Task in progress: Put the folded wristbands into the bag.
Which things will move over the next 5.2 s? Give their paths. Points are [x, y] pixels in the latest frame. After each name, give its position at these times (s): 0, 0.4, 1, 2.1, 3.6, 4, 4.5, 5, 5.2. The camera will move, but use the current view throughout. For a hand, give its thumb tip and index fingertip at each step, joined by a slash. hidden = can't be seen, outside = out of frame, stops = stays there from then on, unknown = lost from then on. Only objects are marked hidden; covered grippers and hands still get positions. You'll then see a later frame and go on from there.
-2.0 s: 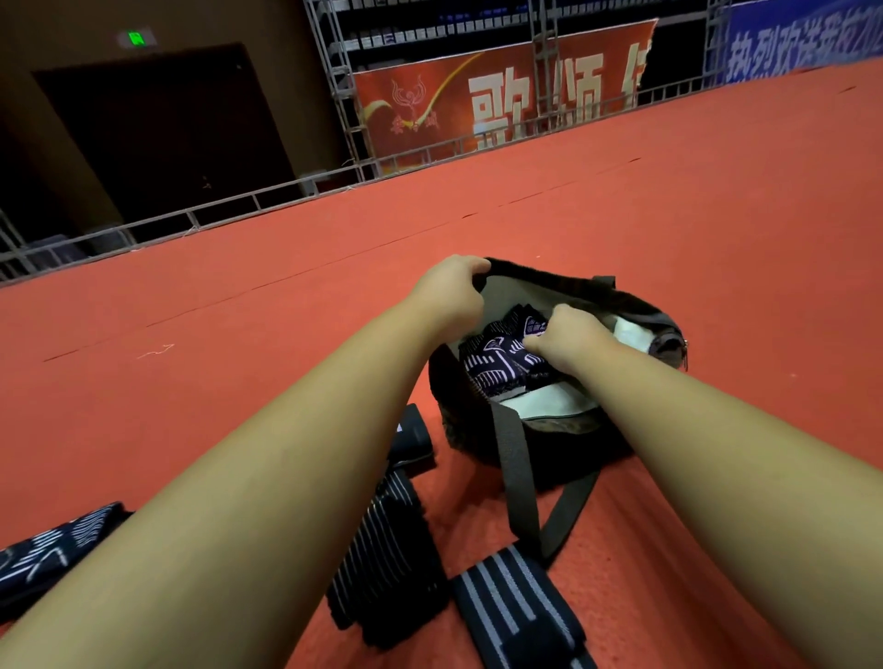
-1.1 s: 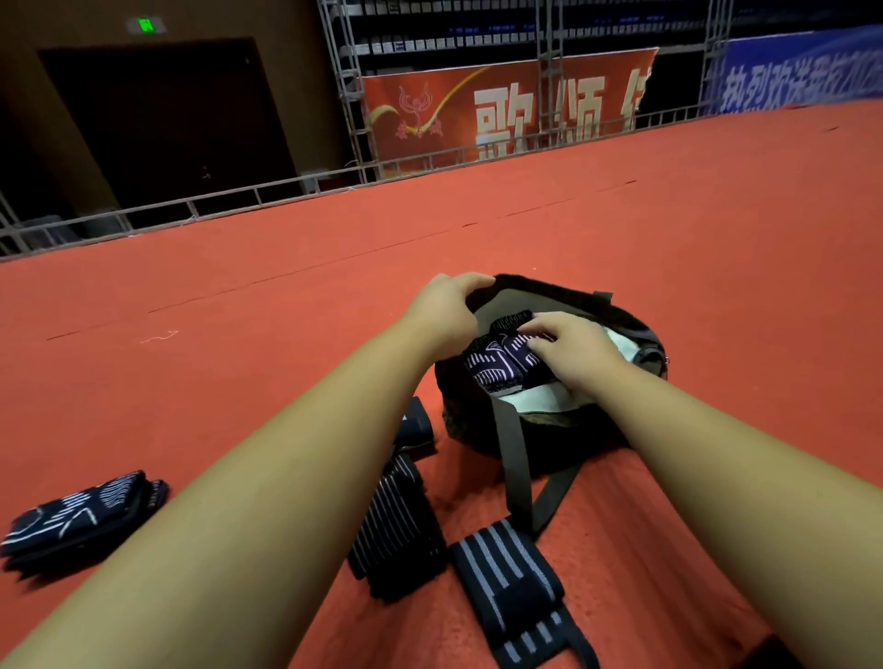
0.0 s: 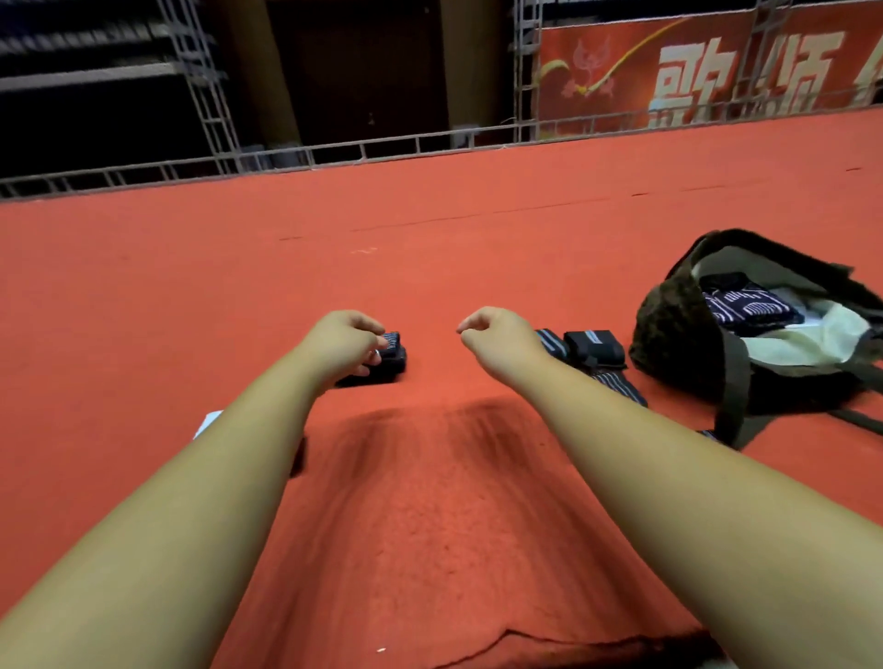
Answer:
camouflage tote bag: [756, 338] [756, 338] [756, 338] [756, 338] [756, 338] [756, 338] [756, 338] [704, 367] [703, 364]
black and white patterned wristband stack: [379, 359] [368, 356] [371, 364] [377, 360] [490, 323] [626, 304] [835, 305] outside [869, 278]
left hand: [376, 348]/[381, 339] [325, 360]/[347, 340] [367, 362]/[371, 348] [369, 375]/[368, 345] [481, 353]/[472, 329] [616, 335]/[597, 311] [797, 302]/[762, 295] [768, 269]/[791, 279] [783, 271]/[785, 271]
right hand: [468, 337]/[458, 337] [405, 384]/[399, 361] [388, 377]/[385, 362] [395, 374]/[392, 351] [497, 310]/[494, 309] [639, 263]/[619, 284] [847, 282]/[830, 286] outside outside/[872, 248]

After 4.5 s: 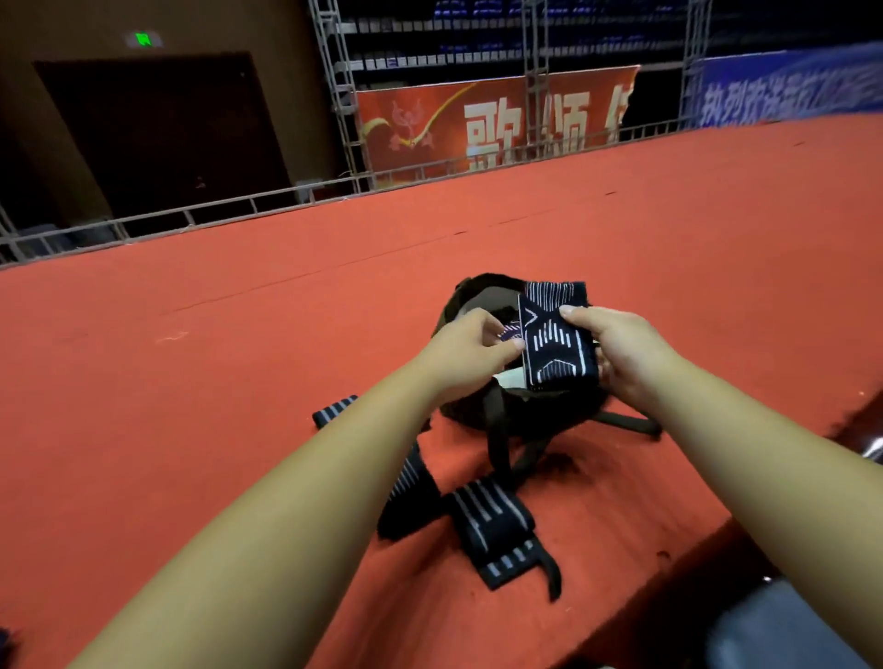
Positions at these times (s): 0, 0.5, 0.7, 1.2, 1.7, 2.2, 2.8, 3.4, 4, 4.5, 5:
camouflage tote bag: [513, 372] [534, 376] [533, 374] [531, 364] [530, 371] [533, 376] [526, 367] [392, 421] stops
black and white patterned wristband stack: [557, 337] [602, 309] [589, 302] [548, 318] [548, 319] [542, 323] [548, 321] stops
left hand: [524, 342]/[505, 337] [526, 304]/[545, 308] [540, 302]/[543, 301] [521, 262]/[547, 257] [529, 302]/[535, 303] [523, 350]/[507, 319] [452, 314]/[453, 306] [167, 442]/[184, 447] outside outside outside
right hand: [560, 315]/[554, 319] [611, 294]/[601, 287] [601, 285]/[587, 276] [555, 304]/[556, 307] [553, 308]/[566, 301] [560, 327]/[531, 321] [548, 300]/[510, 299] [283, 372]/[252, 386] outside outside outside

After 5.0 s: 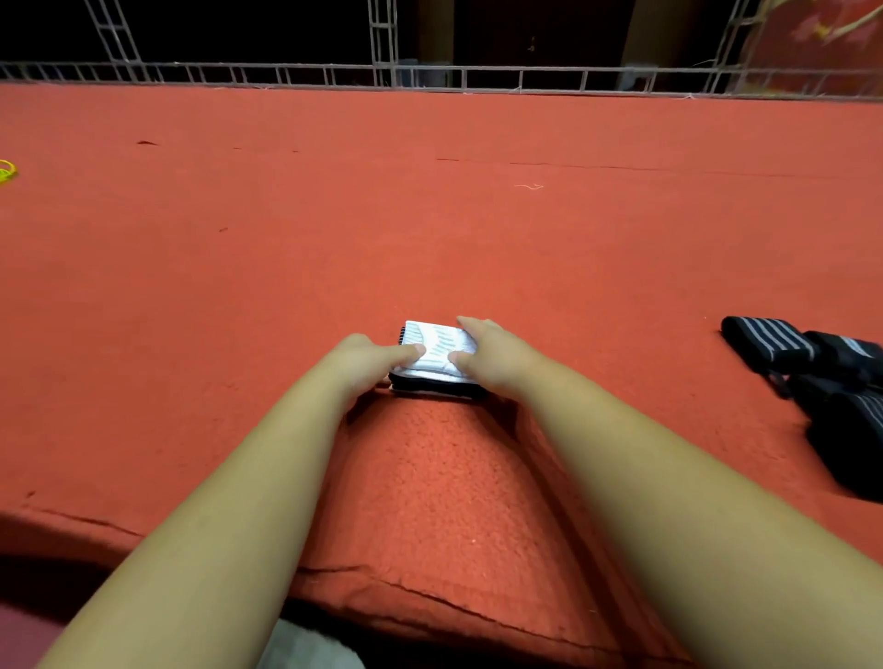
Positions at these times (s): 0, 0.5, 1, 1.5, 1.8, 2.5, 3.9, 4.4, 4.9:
white-topped wristband stack: [439, 359] [474, 359] [728, 281] outside outside outside outside outside outside
black pinstriped wristband stack: [853, 439] [853, 439] [853, 439] [853, 439] [853, 439] [853, 439] [853, 439] [853, 439] [873, 442]
left hand: [422, 353]/[400, 376] [459, 362]/[455, 340] [689, 259]/[710, 236] outside outside outside outside outside outside/[871, 425]
right hand: [451, 357]/[460, 319] [505, 376]/[502, 339] [743, 299]/[727, 278] outside outside outside outside outside outside

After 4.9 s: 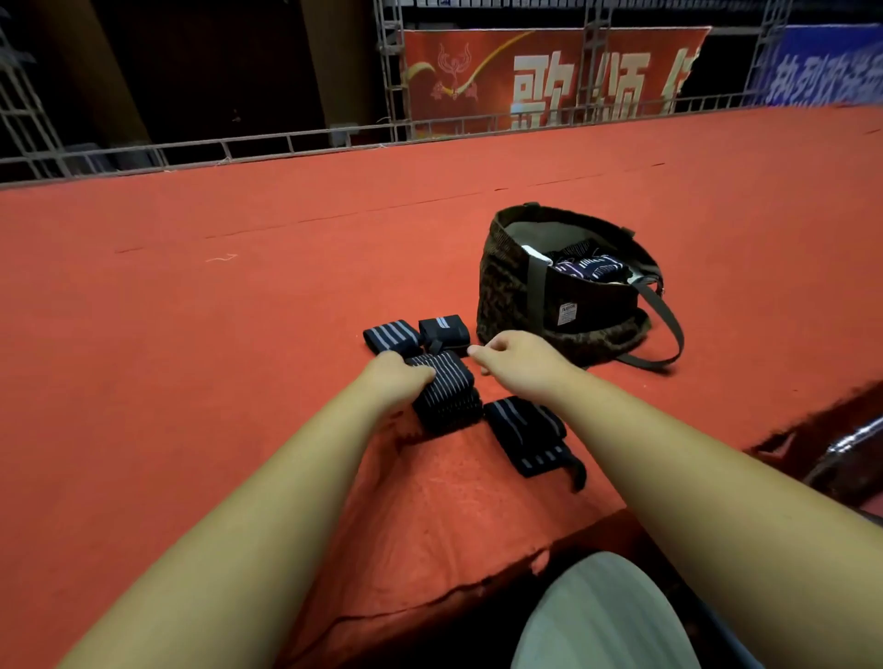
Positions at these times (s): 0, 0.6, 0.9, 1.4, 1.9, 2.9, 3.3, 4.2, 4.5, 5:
black pinstriped wristband stack: [446, 390] [447, 398] [452, 404] [480, 332] [593, 241] [565, 256] [558, 253] [565, 253] stops
left hand: [439, 373]/[424, 383] [444, 409]/[427, 403] [449, 428]/[437, 411] [475, 352]/[460, 331] [541, 230]/[533, 245] [491, 232]/[515, 197] [495, 241]/[513, 211] [375, 338]/[388, 338] [380, 336]/[367, 343] [402, 347]/[378, 344]
right hand: [470, 346]/[488, 374] [456, 400]/[468, 383] [464, 418]/[461, 387] [492, 323]/[490, 307] [604, 224]/[593, 233] [561, 251]/[596, 266] [562, 233]/[593, 265] [456, 326]/[447, 327] [455, 315]/[465, 321] [443, 344]/[462, 334]

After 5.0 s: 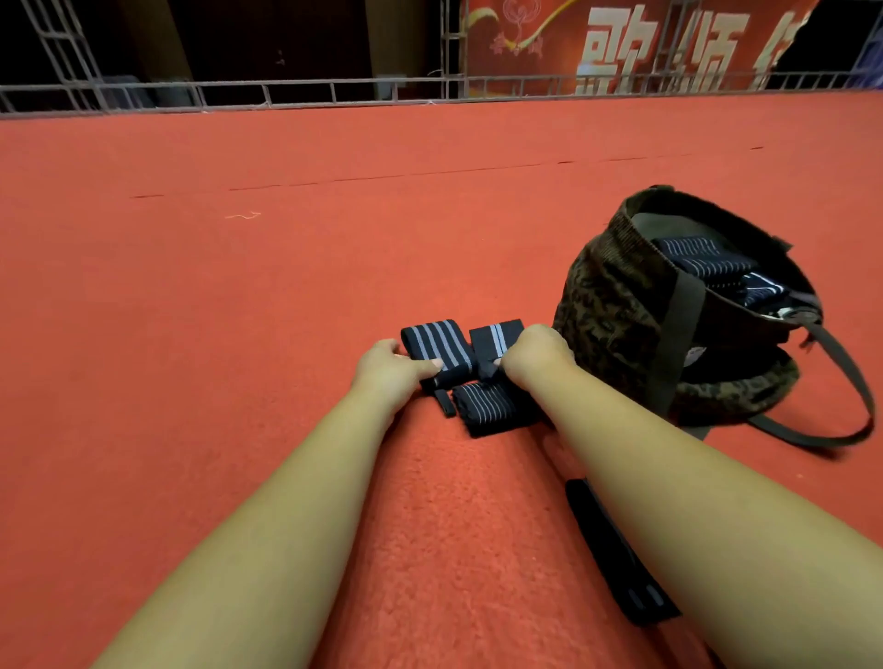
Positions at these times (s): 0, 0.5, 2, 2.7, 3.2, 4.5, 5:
camouflage tote bag: [683, 314] [683, 314] [683, 314] [672, 343] [665, 327] [707, 313] [716, 313]
black wrist wrap with grey stripes: [439, 353] [426, 315] [693, 232] [751, 230] hidden hidden hidden
black wrist wrap with double centre stripe: [498, 346] [486, 299] [762, 245] [805, 232] [711, 255] [762, 260] [759, 251]
left hand: [450, 367]/[418, 353] [434, 334]/[433, 324] [740, 220]/[717, 250] [706, 226]/[700, 234] [713, 174]/[718, 184] [756, 252]/[758, 255] [687, 266]/[719, 257]
right hand: [502, 364]/[526, 352] [506, 278]/[496, 302] [796, 248]/[776, 245] [824, 235]/[811, 238] [738, 254]/[738, 272] [869, 216]/[866, 226] [879, 267]/outside

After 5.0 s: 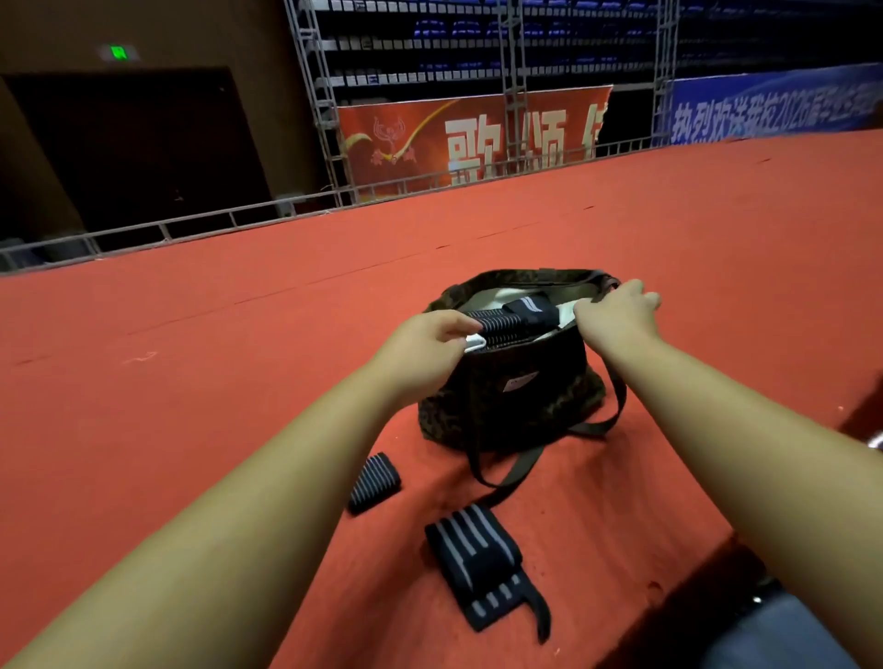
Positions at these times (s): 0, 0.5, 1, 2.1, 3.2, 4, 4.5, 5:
black wrist wrap with grey stripes: [477, 560] [487, 537] [482, 538] [541, 310] [443, 315] [454, 327] stops
small black pinstriped wristband: [373, 483] [373, 483] [373, 483] [373, 483] [373, 483] [373, 483] [365, 488] [366, 459]
left hand: [456, 345]/[479, 333] [450, 535]/[429, 520] [451, 583]/[441, 542] [414, 370]/[430, 363] [395, 305]/[397, 316] [347, 454]/[343, 446] [364, 503]/[358, 477] [364, 473]/[360, 451]
right hand: [591, 313]/[623, 304] [495, 479]/[505, 491] [472, 571]/[471, 556] [533, 313]/[536, 323] [448, 322]/[446, 326] [404, 428]/[389, 432] [376, 495]/[384, 458] [385, 448]/[383, 454]

